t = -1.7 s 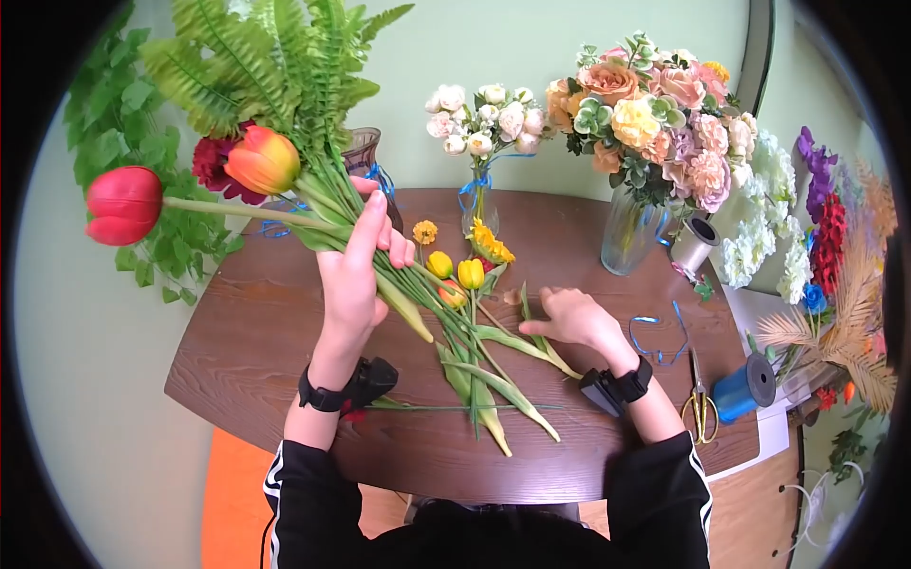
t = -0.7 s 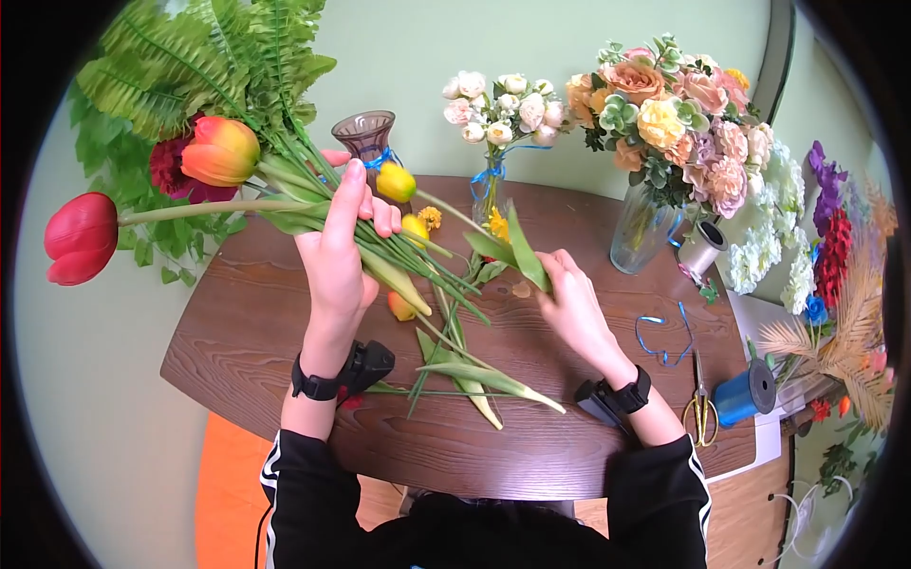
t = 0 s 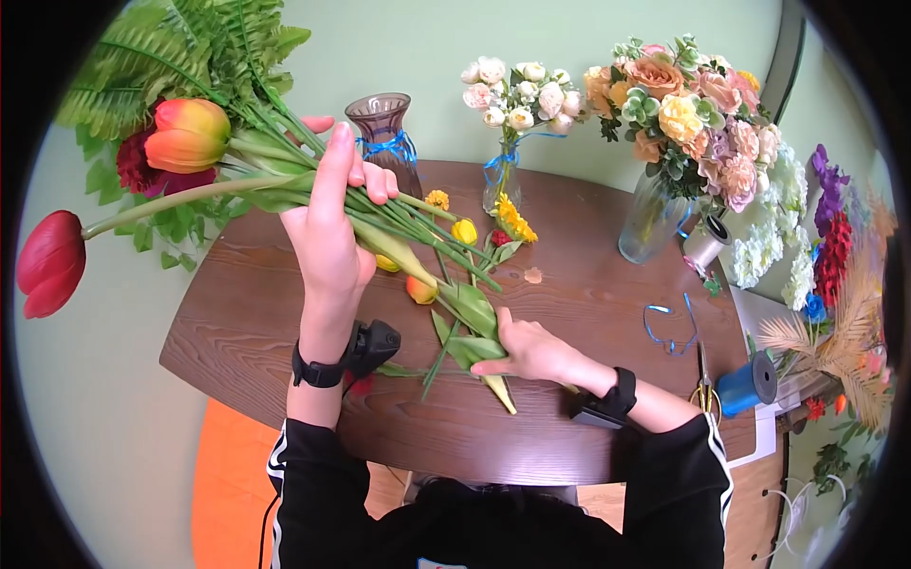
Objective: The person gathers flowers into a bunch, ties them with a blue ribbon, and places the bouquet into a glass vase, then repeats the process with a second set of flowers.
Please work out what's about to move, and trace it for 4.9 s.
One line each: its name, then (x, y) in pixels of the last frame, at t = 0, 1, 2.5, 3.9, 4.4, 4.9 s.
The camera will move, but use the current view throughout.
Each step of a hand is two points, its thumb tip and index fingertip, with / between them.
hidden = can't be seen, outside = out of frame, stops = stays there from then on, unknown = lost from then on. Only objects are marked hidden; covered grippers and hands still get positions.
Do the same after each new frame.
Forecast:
mixed bouquet of tulips and fern: (242, 159) (193, 178) (129, 191) (458, 147) (411, 131) (239, 119)
small bunch of yellow and orange tulips: (463, 302) (467, 283) (557, 166) hidden hidden hidden
sunflower with red bloom: (511, 226) (511, 226) (500, 273) (592, 297) (613, 304) (647, 229)
left hand: (340, 133)/(329, 122) (270, 139)/(265, 124) (179, 171)/(178, 148) (533, 246)/(522, 204) (500, 225)/(488, 189) (337, 164)/(307, 101)
right hand: (477, 372)/(503, 321) (512, 330)/(517, 291) (537, 298)/(518, 260) (572, 194)/(502, 192) (585, 210)/(576, 211) (549, 242)/(524, 262)

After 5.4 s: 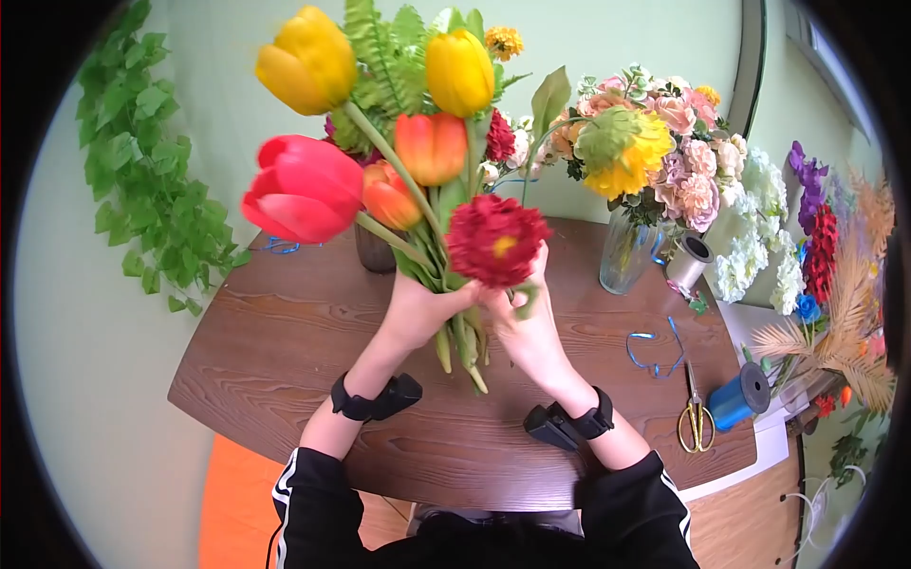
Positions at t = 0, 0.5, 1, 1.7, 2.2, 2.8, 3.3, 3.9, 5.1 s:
mixed bouquet of tulips and fern: (420, 199) (434, 203) (476, 228) (440, 220) (459, 229) (459, 256) (467, 317) (480, 371) (504, 366)
short blue ribbon: (655, 351) (655, 351) (655, 351) (649, 359) (614, 331) (550, 374) (555, 407) (560, 438) (513, 353)
sunflower with red bloom: (615, 154) (512, 77) (589, 138) (530, 87) (567, 109) (576, 134) (529, 195) (517, 289) (528, 293)
left hand: (480, 288)/(465, 240) (495, 293)/(479, 239) (513, 320)/(501, 271) (499, 296)/(490, 249) (519, 319)/(509, 261) (523, 328)/(518, 282) (514, 358)/(512, 336) (475, 392)/(440, 400) (482, 390)/(493, 385)
right hand: (480, 284)/(520, 220) (497, 269)/(485, 245) (521, 269)/(505, 237) (642, 355)/(651, 349) (619, 335)/(616, 356) (534, 333)/(519, 354) (477, 413)/(469, 392) (489, 414)/(500, 414) (548, 366)/(535, 364)

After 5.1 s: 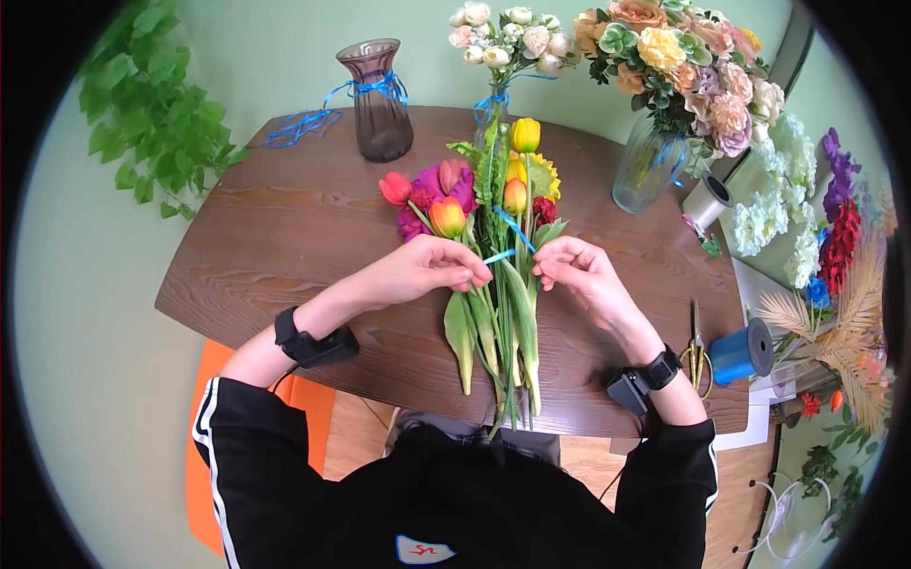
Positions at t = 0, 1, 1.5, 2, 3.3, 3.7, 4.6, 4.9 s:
short blue ribbon: (512, 245) (517, 262) (507, 294) (513, 288) (498, 283) (495, 306) (505, 309) (504, 305)
sunflower with red bloom: (535, 178) (535, 178) (535, 178) (535, 178) (539, 184) (546, 200) (554, 203) (554, 203)
left hand: (474, 277)/(486, 274) (504, 277)/(499, 254) (485, 293)/(496, 282) (511, 293)/(507, 278) (457, 259)/(435, 281) (469, 293)/(455, 300) (484, 298)/(490, 314) (482, 286)/(498, 299)
right hand: (551, 260)/(536, 257) (522, 258)/(520, 259) (514, 298)/(514, 302) (520, 276)/(514, 285) (556, 243)/(559, 262) (526, 300)/(534, 314) (516, 303)/(511, 303) (526, 286)/(513, 288)

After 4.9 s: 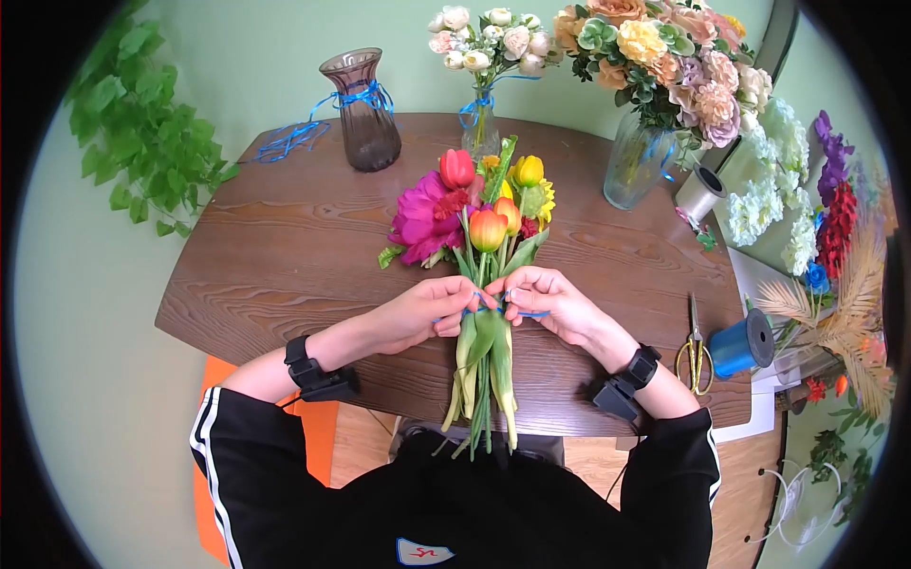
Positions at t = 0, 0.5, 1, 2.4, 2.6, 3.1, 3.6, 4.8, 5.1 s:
left hand: (472, 293)/(489, 305) (482, 308)/(492, 313) (486, 310)/(493, 308) (492, 314)/(485, 269) (493, 312)/(483, 269) (491, 311)/(476, 276) (489, 310)/(475, 287) (486, 325)/(487, 312) (489, 324)/(487, 312)
right hand: (516, 290)/(503, 293) (509, 297)/(498, 297) (503, 301)/(495, 302) (504, 313)/(495, 305) (504, 310)/(499, 303) (505, 305)/(505, 302) (510, 317)/(505, 306) (497, 309)/(491, 318) (497, 311)/(492, 318)

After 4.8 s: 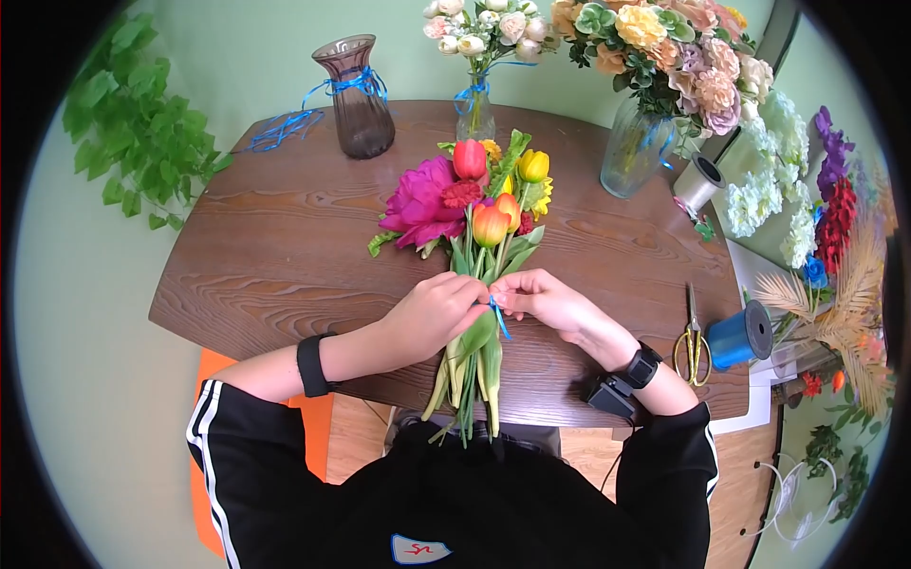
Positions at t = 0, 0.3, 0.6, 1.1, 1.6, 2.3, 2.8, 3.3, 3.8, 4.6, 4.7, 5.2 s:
mixed bouquet of tulips and fern: (478, 252) (478, 252) (478, 252) (478, 252) (478, 252) (473, 250) (396, 172) outside outside outside outside outside
short blue ribbon: (495, 309) (496, 309) (493, 310) (487, 304) (484, 306) (473, 306) (407, 296) (265, 44) outside outside outside outside
sunflower with red bloom: (537, 195) (537, 195) (537, 195) (537, 195) (537, 195) (537, 194) (492, 71) hidden hidden outside outside outside
left hand: (481, 312)/(481, 299) (484, 311)/(482, 299) (481, 308)/(475, 301) (463, 318)/(454, 313) (462, 319)/(451, 313) (442, 261)/(436, 278) (419, 243)/(406, 189) outside outside outside outside outside
right hand: (492, 296)/(486, 306) (492, 298)/(487, 306) (494, 299)/(488, 304) (500, 303)/(504, 293) (505, 300)/(516, 291) (487, 285)/(484, 278) (399, 304)/(408, 206) (247, 83)/outside (272, 6)/outside (301, 19)/outside (301, 11)/outside (305, 26)/(309, 12)

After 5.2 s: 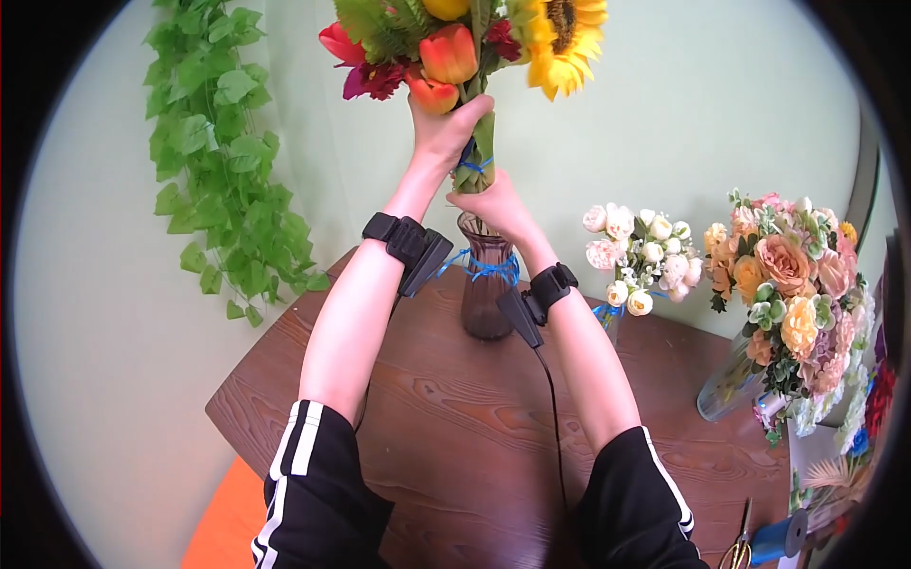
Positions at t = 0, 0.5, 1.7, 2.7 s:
mixed bouquet of tulips and fern: (463, 78) (488, 75) (477, 79) (492, 138)
short blue ribbon: (474, 165) (490, 157) (478, 153) (491, 220)
sunflower with red bloom: (558, 36) (603, 62) (581, 38) (568, 141)
left hand: (488, 98)/(470, 84) (514, 91)/(496, 80) (496, 95)/(480, 82) (510, 173)/(500, 162)
right hand: (453, 198)/(457, 177) (455, 181)/(466, 160) (450, 197)/(456, 180) (464, 176)/(509, 145)

